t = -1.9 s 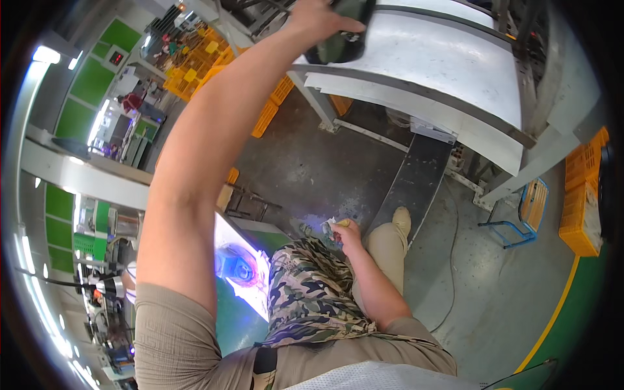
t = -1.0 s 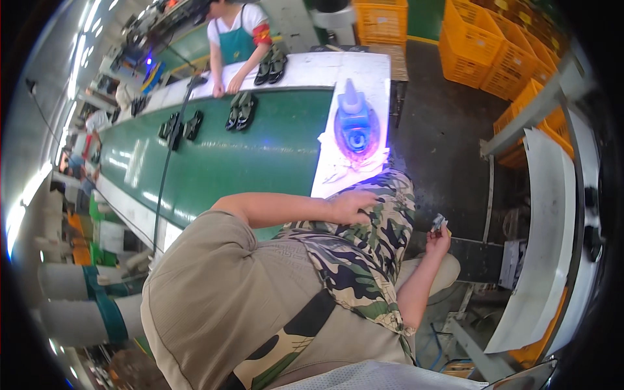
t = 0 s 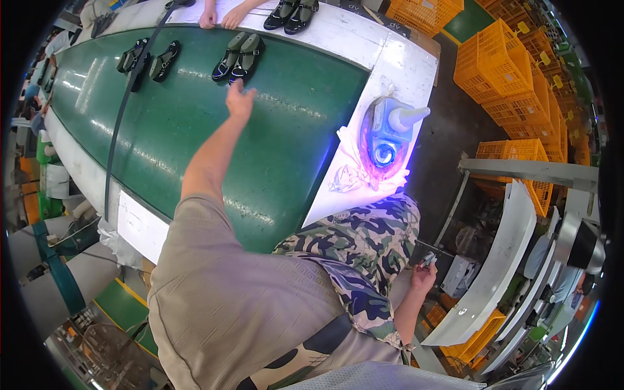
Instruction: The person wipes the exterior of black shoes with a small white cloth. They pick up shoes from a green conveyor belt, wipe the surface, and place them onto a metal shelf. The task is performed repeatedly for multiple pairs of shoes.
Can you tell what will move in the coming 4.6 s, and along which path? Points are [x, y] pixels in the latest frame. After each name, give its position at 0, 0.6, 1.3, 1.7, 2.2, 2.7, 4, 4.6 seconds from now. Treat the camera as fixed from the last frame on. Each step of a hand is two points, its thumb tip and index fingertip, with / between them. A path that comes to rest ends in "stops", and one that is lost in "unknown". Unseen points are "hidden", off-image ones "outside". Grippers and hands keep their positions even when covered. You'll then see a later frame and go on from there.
small white cloth on a wooden-handled brush: [428, 260] [446, 254] [443, 232] [440, 229] [438, 201] [426, 194] [458, 226] [431, 228]
glossy black shoe on a green last: [247, 60] [260, 67] [277, 126] [275, 126] [369, 167] [382, 225] [397, 223] [397, 221]
left hand: [254, 90]/[240, 81] [263, 77]/[251, 68] [286, 133]/[279, 106] [277, 129]/[277, 127] [376, 182]/[385, 160] [385, 203]/[405, 201] [379, 241]/[395, 218] [394, 236]/[407, 217]
right hand: [433, 262]/[431, 259] [451, 257]/[448, 256] [450, 234]/[446, 232] [446, 230]/[444, 230] [441, 207]/[444, 208] [428, 193]/[435, 194] [456, 232]/[464, 238] [430, 234]/[439, 238]

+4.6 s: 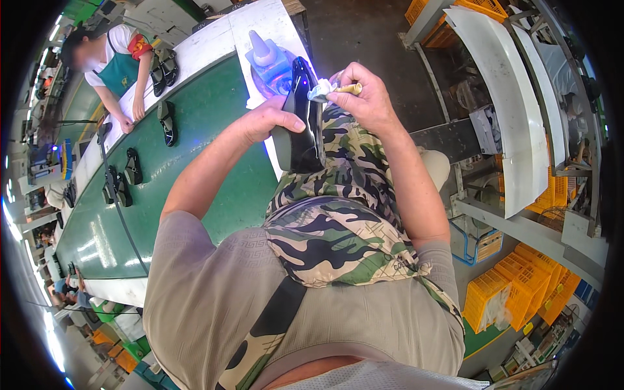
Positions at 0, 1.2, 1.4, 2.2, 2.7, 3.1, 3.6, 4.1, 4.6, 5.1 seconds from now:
small white cloth on a wooden-handled brush: [324, 91] [359, 123] [363, 119] [401, 102] [409, 125] [404, 121] [404, 126] [411, 129] [421, 135] [429, 134]
glossy black shoe on a green last: [303, 117] [315, 125] [313, 121] [322, 88] outside hidden hidden hidden hidden hidden
glossy black shoe on a green last: [168, 123] [168, 123] [168, 123] [168, 123] [168, 123] [168, 123] [168, 123] [168, 123] [168, 123] [178, 105]
left hand: [299, 128]/[315, 106] [313, 100]/[329, 105] [311, 95]/[330, 103] [328, 71]/[342, 67] [518, 17]/outside unknown
right hand: [330, 96]/[345, 91] [365, 131]/[381, 126] [370, 127]/[385, 124] [401, 110]/[407, 110] [412, 125]/[414, 129] [409, 122]/[410, 126] [409, 126]/[410, 128] [418, 128]/[414, 129] [428, 134]/[423, 133] [436, 131]/[432, 131]

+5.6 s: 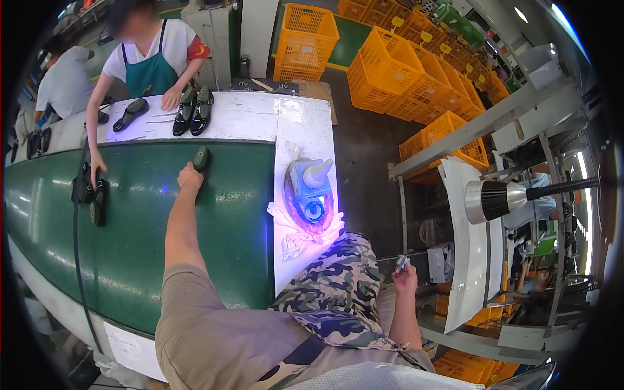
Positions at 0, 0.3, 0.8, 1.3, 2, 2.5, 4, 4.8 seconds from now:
small white cloth on a wooden-handled brush: [402, 263] [394, 256] [390, 255] [389, 252] [395, 222] [385, 227] [386, 240] [381, 268]
glossy black shoe on a green last: [199, 163] [227, 197] [231, 240] [237, 237] [382, 272] [391, 281] [374, 273] [368, 267]
left hand: [200, 176]/[192, 166] [213, 197]/[220, 188] [236, 239]/[226, 224] [231, 233]/[233, 229] [344, 234]/[356, 226] [351, 245]/[368, 237] [349, 274]/[356, 252] [351, 244]/[353, 240]
right hand: [409, 262]/[404, 262] [401, 256]/[398, 256] [397, 255]/[393, 256] [395, 251]/[393, 253] [398, 227]/[404, 225] [387, 230]/[393, 228] [387, 246]/[396, 245] [384, 274]/[392, 270]

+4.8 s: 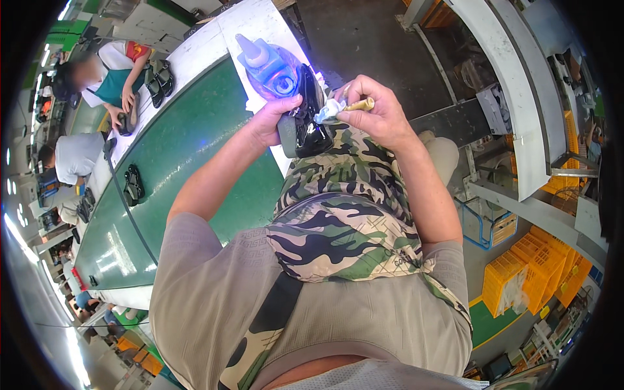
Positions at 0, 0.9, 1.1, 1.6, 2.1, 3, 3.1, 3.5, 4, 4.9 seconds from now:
small white cloth on a wooden-handled brush: [332, 109] [368, 117] [377, 110] [419, 102] [407, 105] [404, 95] [404, 96] [414, 101] [426, 115] [437, 123]
glossy black shoe on a green last: [307, 115] [322, 113] [331, 108] [372, 69] [481, 44] [532, 52] stops
left hand: [300, 98]/[314, 94] [308, 96]/[333, 100] [320, 94]/[339, 98] [349, 42]/[377, 51] [480, 43]/[473, 30] [523, 45]/[521, 31] [517, 51]/[516, 35] [337, 122]/[335, 110] [284, 185]/[278, 182] [259, 161]/[259, 161]
right hand: [341, 117]/[354, 108] [376, 123]/[391, 121] [384, 119]/[400, 117] [416, 106]/[423, 107] [406, 105]/[411, 108] [404, 98]/[408, 101] [403, 99]/[408, 101] [416, 102]/[418, 104] [431, 116]/[430, 116] [443, 122]/[441, 120]

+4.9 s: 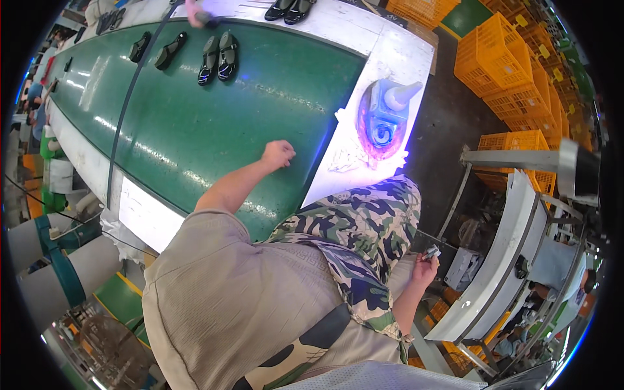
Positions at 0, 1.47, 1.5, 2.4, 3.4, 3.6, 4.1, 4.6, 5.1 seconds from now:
small white cloth on a wooden-handled brush: [431, 253] [440, 219] [440, 217] [438, 213] [445, 202] [453, 212] [474, 212] [455, 214] [433, 226]
glossy black shoe on a green last: [227, 56] [258, 121] [259, 122] [430, 207] [474, 285] [479, 287] [493, 326] [481, 311] [473, 284]
left hand: [293, 153]/[291, 152] [256, 107]/[245, 98] [262, 110]/[249, 97] [326, 131]/[341, 126] [411, 195]/[433, 187] [406, 201]/[433, 189] [389, 223]/[407, 205] [400, 224]/[411, 213] [418, 204]/[420, 198]
right hand: [435, 257]/[435, 254] [444, 221]/[444, 221] [444, 221]/[444, 221] [441, 214]/[440, 216] [449, 206]/[452, 207] [455, 213]/[462, 216] [473, 219]/[477, 224] [454, 221]/[460, 228] [432, 233]/[440, 237]

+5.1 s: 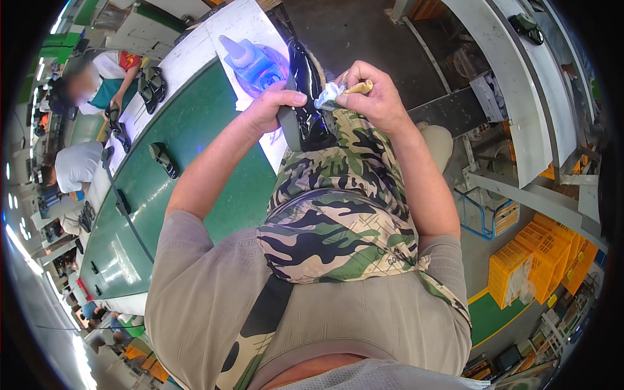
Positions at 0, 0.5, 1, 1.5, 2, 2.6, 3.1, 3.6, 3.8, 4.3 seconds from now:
small white cloth on a wooden-handled brush: [332, 95] [351, 107] [364, 88] [390, 85] [405, 101] [401, 98] [400, 100] [395, 97] [402, 99] [424, 108]
glossy black shoe on a green last: [307, 97] [315, 102] [313, 91] [319, 70] outside outside hidden [548, 31] [435, 27] [360, 54]
left hand: [302, 97]/[317, 88] [308, 86]/[324, 86] [292, 76]/[320, 74] [315, 69]/[321, 53] outside outside unknown
right hand: [340, 101]/[353, 93] [361, 114]/[378, 108] [369, 94]/[381, 95] [399, 90]/[404, 92] [411, 99]/[411, 102] [406, 97]/[407, 100] [402, 97]/[403, 101] [401, 95]/[403, 99] [405, 97]/[407, 101] [435, 101]/[436, 108]

